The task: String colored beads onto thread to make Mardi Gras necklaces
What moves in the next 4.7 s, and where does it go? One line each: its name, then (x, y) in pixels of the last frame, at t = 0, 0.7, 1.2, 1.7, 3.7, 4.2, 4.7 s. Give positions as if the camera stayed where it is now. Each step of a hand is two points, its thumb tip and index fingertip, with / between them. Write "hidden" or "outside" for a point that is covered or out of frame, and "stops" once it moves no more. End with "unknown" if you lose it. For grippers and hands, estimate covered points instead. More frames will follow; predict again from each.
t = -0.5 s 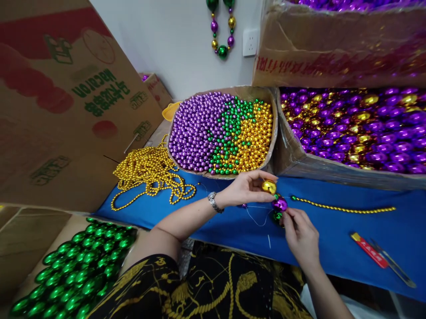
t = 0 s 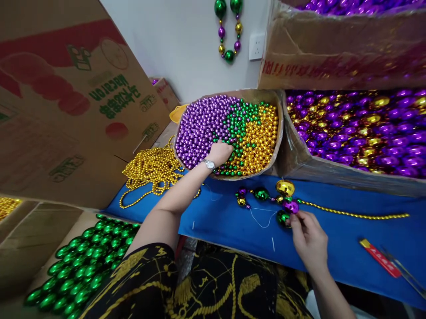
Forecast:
partly strung bead necklace: (266, 198) (266, 199) (269, 201) (281, 209) (256, 199) stops
long beading needle: (288, 200) (275, 196) (278, 195) (320, 225) hidden hidden (334, 198)
large gold bead: (285, 188) (269, 186) (273, 187) (319, 223) (272, 211) stops
small purple bead: hidden (263, 169) (270, 173) hidden (284, 215) stops
left hand: (225, 152)/(228, 155) (261, 167)/(261, 165) (269, 173)/(264, 169) (329, 219)/(327, 218) (222, 211)/(226, 197) (131, 229)/(131, 224) unknown
right hand: (291, 218)/(289, 215) (290, 219)/(287, 213) (294, 221)/(291, 214) (314, 232)/(313, 228) unknown

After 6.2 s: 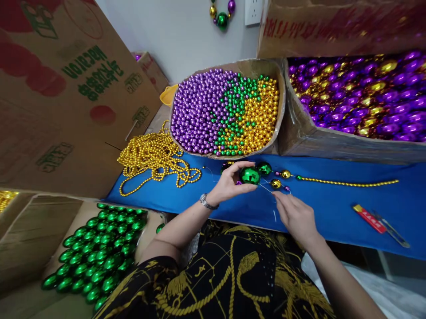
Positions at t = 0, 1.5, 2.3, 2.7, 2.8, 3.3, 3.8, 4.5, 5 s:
partly strung bead necklace: (266, 175) (265, 175) (261, 172) (263, 172) (263, 173) (268, 173) (269, 173) (294, 178) (282, 173)
long beading needle: (266, 189) (268, 190) (274, 170) (278, 169) (278, 169) (284, 166) (288, 169) (341, 180) (341, 167)
large green oval bead: (250, 176) (249, 182) (283, 182) (284, 181) (283, 180) (287, 179) (290, 181) (303, 193) (298, 194)
small gold bead: hidden hidden hidden hidden hidden (269, 153) (277, 158) hidden hidden
left hand: (255, 189)/(253, 165) (254, 195)/(252, 172) (251, 145)/(253, 142) (246, 141)/(247, 142) (250, 140)/(251, 141) (276, 149)/(278, 150) (286, 156)/(290, 155) (372, 168)/(361, 171) (338, 121)/(347, 113)
right hand: (278, 200)/(272, 193) (284, 200)/(277, 194) (294, 196)/(290, 190) (299, 194)/(295, 189) (299, 193)/(296, 188) (307, 194)/(300, 188) (312, 196)/(306, 189) (328, 188)/(321, 182) (340, 187)/(331, 180)

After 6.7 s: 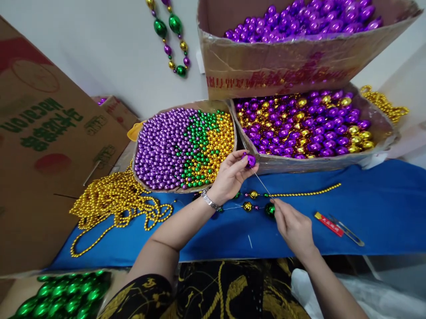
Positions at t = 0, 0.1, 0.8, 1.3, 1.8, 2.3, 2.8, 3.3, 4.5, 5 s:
partly strung bead necklace: (240, 201) (239, 201) (237, 202) (231, 199) (234, 199) (244, 201) (249, 197) (244, 200) (242, 201) (239, 201)
long beading needle: (264, 185) (263, 186) (255, 180) (248, 184) (250, 186) (268, 190) (287, 181) (277, 177) (263, 191) (260, 193)
large purple oval bead: (250, 161) (249, 162) (263, 192) (257, 196) (260, 198) (272, 197) (296, 198) (287, 196) (268, 196) (265, 199)
small green bead: hidden hidden hidden (220, 162) (236, 169) (265, 187) (291, 188) (282, 185) (259, 186) (257, 190)
large gold bead: hidden hidden hidden hidden hidden hidden hidden (270, 155) (252, 177) (245, 177)
left hand: (249, 158)/(247, 153) (248, 159)/(246, 154) (242, 179)/(242, 171) (218, 161)/(221, 160) (235, 166)/(238, 165) (263, 173)/(266, 163) (302, 152)/(308, 150) (272, 155)/(272, 146) (256, 185)/(250, 164) (251, 185)/(241, 168)
right hand: (276, 208)/(271, 199) (275, 208)/(270, 200) (269, 206)/(266, 200) (264, 209)/(260, 204) (267, 211)/(261, 205) (278, 208)/(272, 203) (301, 208)/(295, 205) (291, 209)/(285, 204) (275, 210)/(272, 205) (271, 209)/(269, 204)

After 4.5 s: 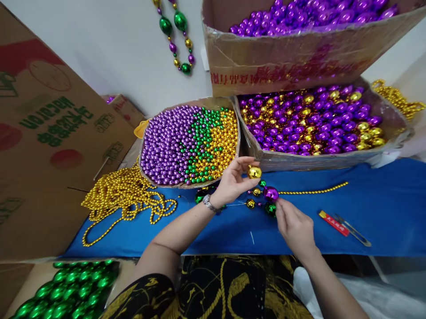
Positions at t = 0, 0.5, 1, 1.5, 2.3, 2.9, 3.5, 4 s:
partly strung bead necklace: (244, 198) (241, 197) (240, 198) (241, 199) (234, 196) (234, 196) (237, 198) (241, 199)
long beading needle: (266, 188) (263, 190) (258, 189) (257, 190) (270, 194) (248, 192) (252, 196) (302, 214)
large purple oval bead: (271, 193) (269, 196) (266, 196) (265, 197) (273, 198) (258, 201) (260, 203) (300, 220)
small green bead: (262, 183) (261, 186) (258, 186) (256, 187) (253, 190) (250, 192) (252, 194) hidden
large gold bead: (255, 173) (249, 173) (243, 172) (242, 176) (270, 184) (242, 184) (244, 187) (300, 210)
small purple bead: hidden hidden hidden hidden hidden (219, 172) (232, 178) hidden
left hand: (259, 182)/(253, 160) (254, 181)/(244, 164) (247, 180)/(240, 166) (247, 183)/(236, 169) (199, 173)/(200, 173) (219, 171)/(222, 167) (232, 178)/(233, 173) (302, 204)/(301, 205)
right hand: (278, 207)/(275, 202) (274, 206)/(272, 201) (271, 206)/(268, 202) (270, 207)/(267, 201) (271, 206)/(271, 202) (262, 211)/(260, 209) (266, 210)/(264, 209) (302, 216)/(301, 212)

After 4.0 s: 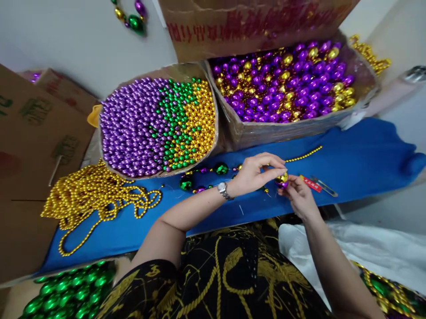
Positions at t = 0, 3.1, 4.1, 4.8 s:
partly strung bead necklace: (226, 177) (209, 187) stops
long beading needle: (285, 180) (271, 165) (225, 183) (232, 186)
large purple oval bead: (284, 186) (211, 192) stops
large gold bead: (283, 177) (228, 182) stops
large green oval bead: hidden hidden (195, 175) (207, 180)
left hand: (284, 170)/(284, 171) (129, 265)/(117, 274) (206, 184)/(196, 162) (215, 195)/(205, 167)
right hand: (285, 182)/(284, 179) (271, 176)/(268, 176) (245, 199)/(237, 193) (244, 195)/(236, 189)

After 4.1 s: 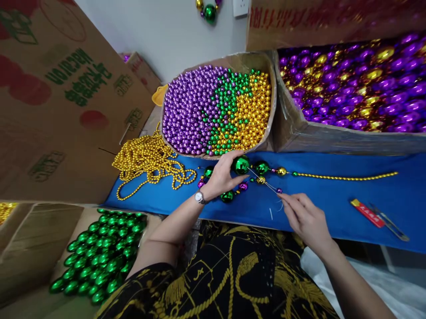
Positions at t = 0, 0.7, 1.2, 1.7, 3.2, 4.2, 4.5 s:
partly strung bead necklace: (246, 177) (246, 180) (246, 178) (246, 178) (259, 183) (259, 178) (258, 179)
long beading needle: (265, 182) (272, 187) (271, 169) (274, 168) (319, 178) (302, 166) (300, 167)
large green oval bead: (240, 165) (252, 173) (282, 181) (282, 181) (297, 186) (291, 192) (291, 192)
left hand: (248, 176)/(245, 152) (258, 189)/(251, 160) (250, 146)/(253, 142) (253, 141)/(250, 142) (370, 155)/(357, 157) (292, 127)/(295, 126) (293, 131)/(293, 127)
right hand: (285, 204)/(277, 195) (284, 199)/(276, 191) (292, 197)/(287, 192) (296, 197)/(291, 191) (322, 187)/(315, 183) (312, 192)/(307, 181) (311, 193)/(305, 182)

